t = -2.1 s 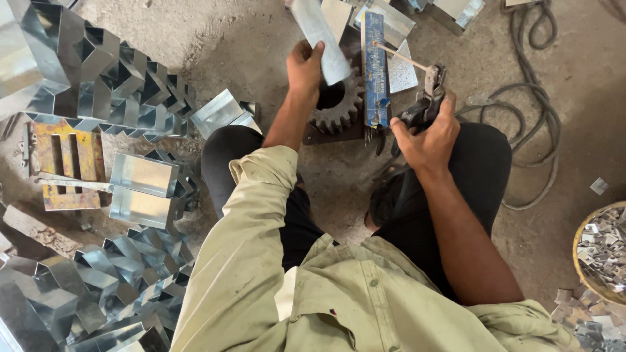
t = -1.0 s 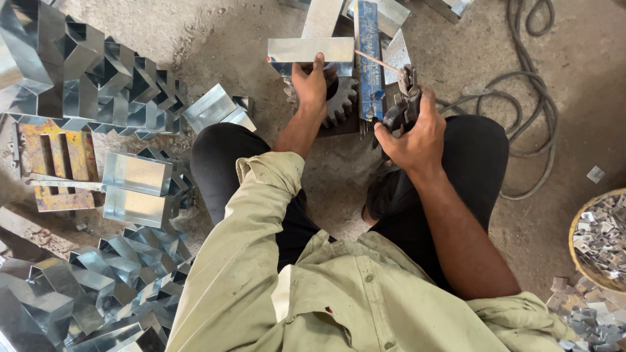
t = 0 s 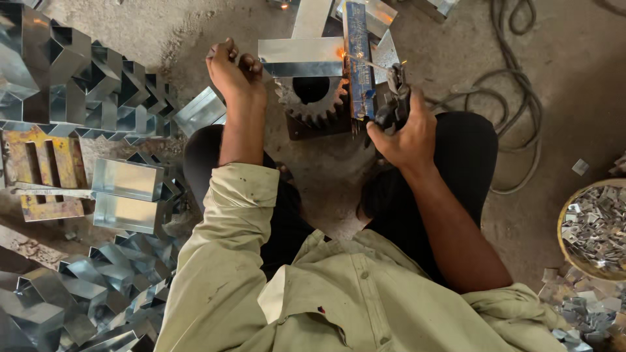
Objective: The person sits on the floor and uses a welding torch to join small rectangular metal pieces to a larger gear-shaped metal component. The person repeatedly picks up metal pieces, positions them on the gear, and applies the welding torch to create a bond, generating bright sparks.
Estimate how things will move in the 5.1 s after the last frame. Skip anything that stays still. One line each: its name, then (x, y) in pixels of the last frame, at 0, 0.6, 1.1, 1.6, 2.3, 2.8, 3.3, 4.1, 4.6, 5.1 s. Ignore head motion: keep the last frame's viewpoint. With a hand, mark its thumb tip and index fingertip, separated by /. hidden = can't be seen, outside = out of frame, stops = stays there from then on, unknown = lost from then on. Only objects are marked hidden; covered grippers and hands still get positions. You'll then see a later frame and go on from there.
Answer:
welding electrode holder with rod: (395, 98) (395, 99) (399, 97) (424, 94) (434, 108) (411, 114) (378, 111) (377, 110) (399, 95) (390, 93)
folded sheet metal box: (301, 57) (301, 57) (301, 57) (305, 57) hidden hidden hidden outside stops
folded sheet metal box: (231, 124) (231, 124) (231, 124) (231, 124) (231, 124) (231, 124) (218, 144) (199, 104) (307, 55) (309, 61)
left hand: (226, 43)/(223, 49) (235, 41)/(230, 51) (241, 42)/(237, 51) (284, 61)/(287, 71) outside (214, 171)/(207, 166) (235, 173)/(237, 161) (210, 125)/(179, 106) (294, 75)/(298, 43) (295, 73)/(303, 44)
right hand: (371, 121)/(397, 94) (372, 121)/(398, 95) (376, 117)/(401, 93) (388, 113)/(422, 91) (401, 115)/(436, 100) (390, 120)/(413, 107) (359, 118)/(380, 90) (348, 129)/(395, 86) (365, 121)/(413, 82) (362, 117)/(403, 83)

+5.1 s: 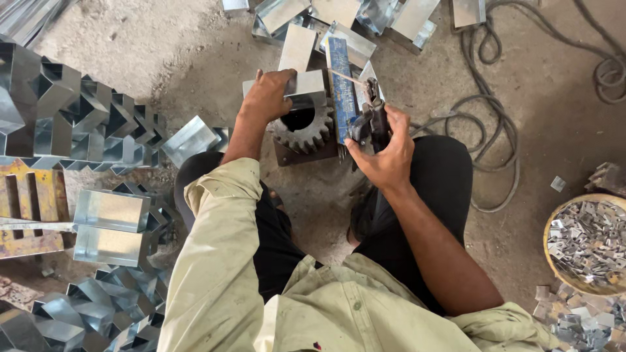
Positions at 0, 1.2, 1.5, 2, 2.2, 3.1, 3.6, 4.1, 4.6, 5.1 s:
welding electrode holder with rod: (373, 115) (379, 114) (380, 115) (382, 114) (393, 111) (395, 112) (389, 116) (382, 116) (380, 115) (387, 116)
folded sheet metal box: (298, 89) (301, 87) (301, 87) (301, 87) (301, 87) (276, 56) (297, 71) (295, 79) stops
left hand: (285, 99)/(292, 74) (248, 58)/(246, 34) (246, 58)/(238, 23) (253, 56)/(240, 26) (247, 54)/(237, 26) (281, 74)/(288, 59) (289, 76)/(282, 67) (292, 78)/(287, 83) (283, 82)/(287, 91) (271, 76)/(278, 83)
right hand: (348, 138)/(384, 106) (353, 136)/(389, 106) (356, 138)/(388, 107) (361, 137)/(391, 106) (366, 134)/(398, 105) (366, 130)/(408, 103) (361, 135)/(400, 105) (358, 138)/(392, 107) (357, 137)/(390, 106) (362, 136)/(396, 105)

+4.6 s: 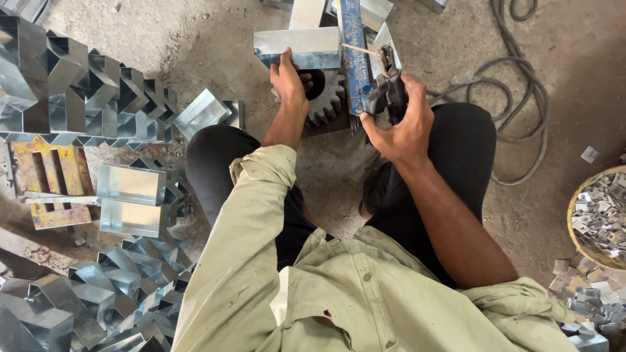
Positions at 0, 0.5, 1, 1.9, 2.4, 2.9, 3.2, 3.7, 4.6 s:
welding electrode holder with rod: (390, 86) (397, 87) (394, 86) (404, 84) (410, 85) (405, 83) (406, 82) (399, 87) (388, 86)
folded sheet metal box: (297, 48) (301, 48) (301, 48) (306, 53) (311, 56) (298, 61) (296, 59) (306, 70) (303, 60)
left hand: (286, 51)/(291, 62) (272, 46)/(279, 53) (247, 40)/(252, 46) (299, 61)/(289, 36) (292, 54)/(286, 41) (309, 85)/(309, 78) (301, 80)/(300, 73) (291, 57)/(303, 55) (280, 43)/(286, 41)
right hand: (364, 111)/(401, 75) (370, 109)/(407, 74) (370, 109)/(405, 73) (375, 103)/(417, 72) (378, 105)/(421, 72) (375, 106)/(418, 71) (374, 104)/(419, 69) (370, 109)/(413, 74) (361, 108)/(400, 72)

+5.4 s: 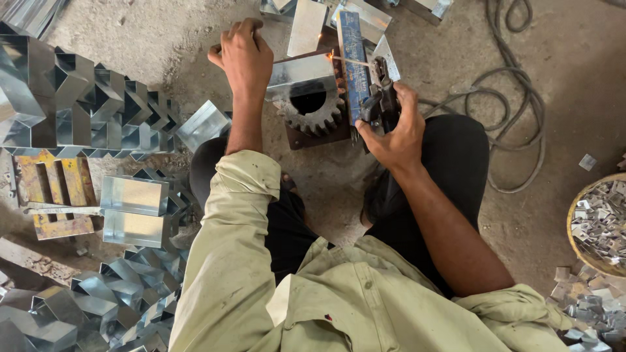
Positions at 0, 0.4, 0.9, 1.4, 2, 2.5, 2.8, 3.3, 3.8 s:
welding electrode holder with rod: (383, 98) (382, 95) (393, 93) (391, 94) (382, 95) (381, 94) (382, 93) (401, 87) (416, 87)
folded sheet metal box: (297, 74) (297, 74) (297, 74) (288, 42) (291, 51) (290, 53) (290, 50) (294, 51) (265, 68)
left hand: (252, 35)/(258, 26) (257, 35)/(261, 30) (271, 52)/(271, 26) (290, 42)/(280, 35) (286, 53)/(283, 57) (291, 53)/(287, 58) (293, 52)/(289, 59) (291, 53)/(274, 49) (259, 49)/(246, 47)
right hand: (359, 119)/(393, 85) (359, 119)/(388, 85) (365, 114)/(403, 81) (363, 114)/(402, 79) (356, 118)/(391, 81) (357, 116)/(391, 80) (360, 115)/(392, 79) (369, 104)/(411, 74) (381, 101)/(433, 78)

